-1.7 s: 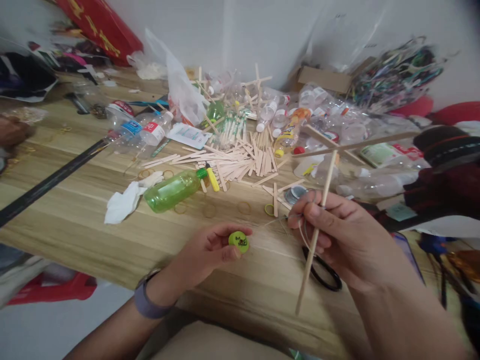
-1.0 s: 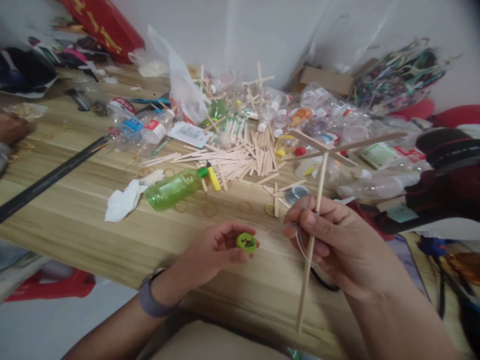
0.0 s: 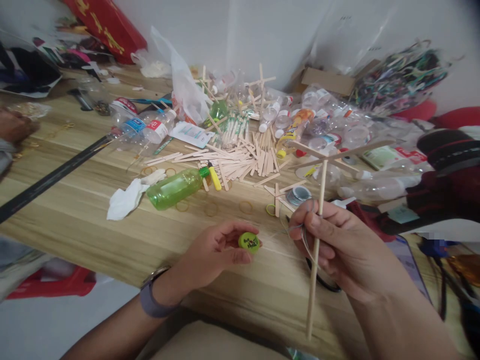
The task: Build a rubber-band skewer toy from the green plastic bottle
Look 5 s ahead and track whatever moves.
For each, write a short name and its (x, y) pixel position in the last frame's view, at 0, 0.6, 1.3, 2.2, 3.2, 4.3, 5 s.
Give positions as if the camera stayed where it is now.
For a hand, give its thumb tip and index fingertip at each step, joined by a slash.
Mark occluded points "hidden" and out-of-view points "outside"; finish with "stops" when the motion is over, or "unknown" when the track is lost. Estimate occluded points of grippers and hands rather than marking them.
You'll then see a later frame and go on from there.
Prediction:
green bottle cap: (249, 242) (250, 242) (250, 244) (250, 248) (256, 249) (256, 253) (259, 256)
wooden skewer with crossed-stick propeller: (317, 245) (318, 250) (308, 245) (328, 228) (389, 179) (353, 200) (353, 201)
thin pale string: (299, 234) (298, 238) (291, 239) (291, 217) (297, 240) (286, 227) (288, 229)
left hand: (258, 258)/(258, 234) (258, 258)/(258, 233) (257, 261)/(260, 237) (259, 263)/(261, 241) (267, 264)/(265, 243) (265, 269)/(261, 246) (269, 273)/(263, 250)
right hand: (303, 216)/(299, 224) (302, 218)/(298, 225) (290, 218)/(288, 226) (309, 216)/(294, 220) unknown

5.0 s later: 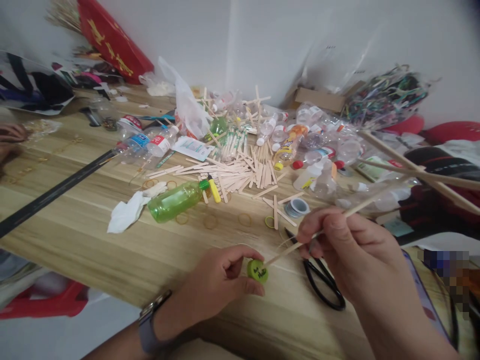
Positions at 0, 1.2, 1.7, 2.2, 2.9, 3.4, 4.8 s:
green bottle cap: (257, 271) (253, 253) (253, 255) (253, 258) (292, 241) (275, 262) hidden
wooden skewer with crossed-stick propeller: (341, 216) (267, 246) (257, 250) (255, 256) (290, 260) (273, 273) (270, 293)
thin pale string: (283, 243) hidden hidden (231, 241) (239, 258) hidden hidden
left hand: (267, 289)/(262, 264) (266, 264)/(262, 245) (260, 265)/(256, 251) (249, 268)/(255, 256) (210, 269)/(209, 289) (212, 266)/(222, 240) (242, 314)/(237, 297)
right hand: (318, 217)/(299, 237) (268, 252)/(247, 231) (258, 258)/(248, 239) (247, 258)/(244, 237) (285, 241)/(278, 229) (270, 267)/(265, 249) unknown

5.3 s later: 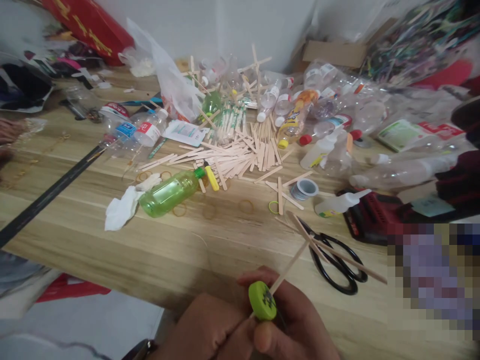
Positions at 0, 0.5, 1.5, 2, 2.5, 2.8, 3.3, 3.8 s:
green bottle cap: (263, 301) (261, 284) (249, 255) (247, 257) (249, 262) (249, 259) (249, 257) (264, 220)
wooden skewer with crossed-stick propeller: (269, 293) (264, 279) (253, 254) stops
right hand: (262, 343)/(240, 284) (266, 305)/(241, 289) (247, 266)/(234, 259) (250, 261)/(235, 257) (250, 257)/(239, 271) (249, 258)/(238, 273) (249, 255)/(237, 268) (273, 234)/(244, 226)

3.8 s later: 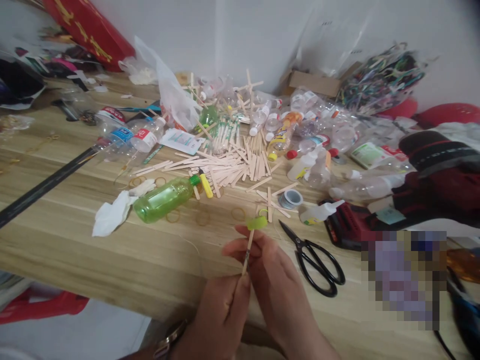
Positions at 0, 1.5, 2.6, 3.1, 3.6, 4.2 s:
green bottle cap: (257, 223) (265, 228) (277, 195) (262, 189) stops
wooden skewer with crossed-stick propeller: (245, 260) (255, 249) (277, 231) (269, 217) (267, 211) (267, 211)
thin pale string: (197, 252) (198, 249) (243, 240) (226, 218) hidden hidden
left hand: (247, 275)/(254, 305) (250, 267)/(235, 296) (228, 255)/(230, 253) unknown
right hand: (264, 237)/(238, 231) (258, 250)/(250, 244) (269, 202)/(269, 218) (264, 200)/(262, 209) unknown

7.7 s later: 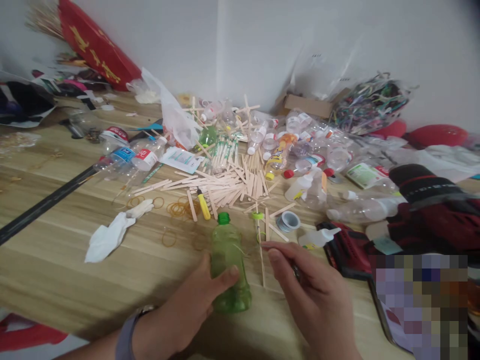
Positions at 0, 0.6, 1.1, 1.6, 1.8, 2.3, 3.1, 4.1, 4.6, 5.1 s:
green plastic bottle: (228, 266) (236, 281) (236, 285) (236, 287) (236, 288) (231, 289) (216, 304) (198, 343) (199, 345) outside
thin pale string: hidden (253, 252) (250, 263) hidden hidden hidden hidden hidden hidden hidden
left hand: (245, 266)/(257, 245) (247, 279)/(245, 249) unknown
right hand: (270, 250)/(257, 251) (267, 240)/(255, 248) (258, 269)/(247, 277) (256, 287)/(248, 270) (254, 288)/(245, 282) (246, 296)/(235, 279) (238, 346)/(222, 299) (256, 308)/(244, 303) (253, 345)/(251, 347) outside

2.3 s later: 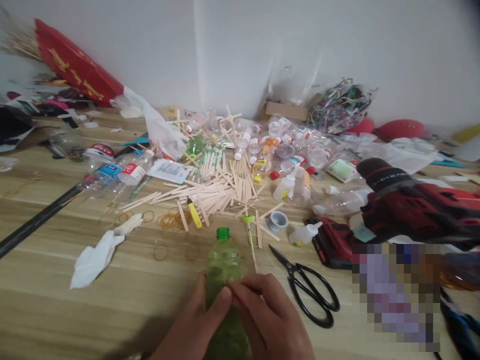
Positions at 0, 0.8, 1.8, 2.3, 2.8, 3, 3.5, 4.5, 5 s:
green plastic bottle: (225, 295) (208, 310) (192, 345) (194, 348) outside outside outside (181, 350) (141, 278)
thin pale string: hidden hidden hidden hidden hidden hidden (249, 300) (247, 288) (240, 289)
left hand: (219, 299)/(217, 272) (218, 305)/(224, 268) (208, 352)/(224, 298) outside/(221, 329) outside/(230, 343) outside/(232, 338) outside/(230, 349) (196, 339)/(213, 291) (138, 259)/(156, 258)
right hand: (239, 300)/(228, 285) (233, 352)/(216, 306) (249, 310)/(237, 308) (248, 348)/(247, 351) outside outside outside (249, 286)/(246, 278) (256, 300)/(250, 322)

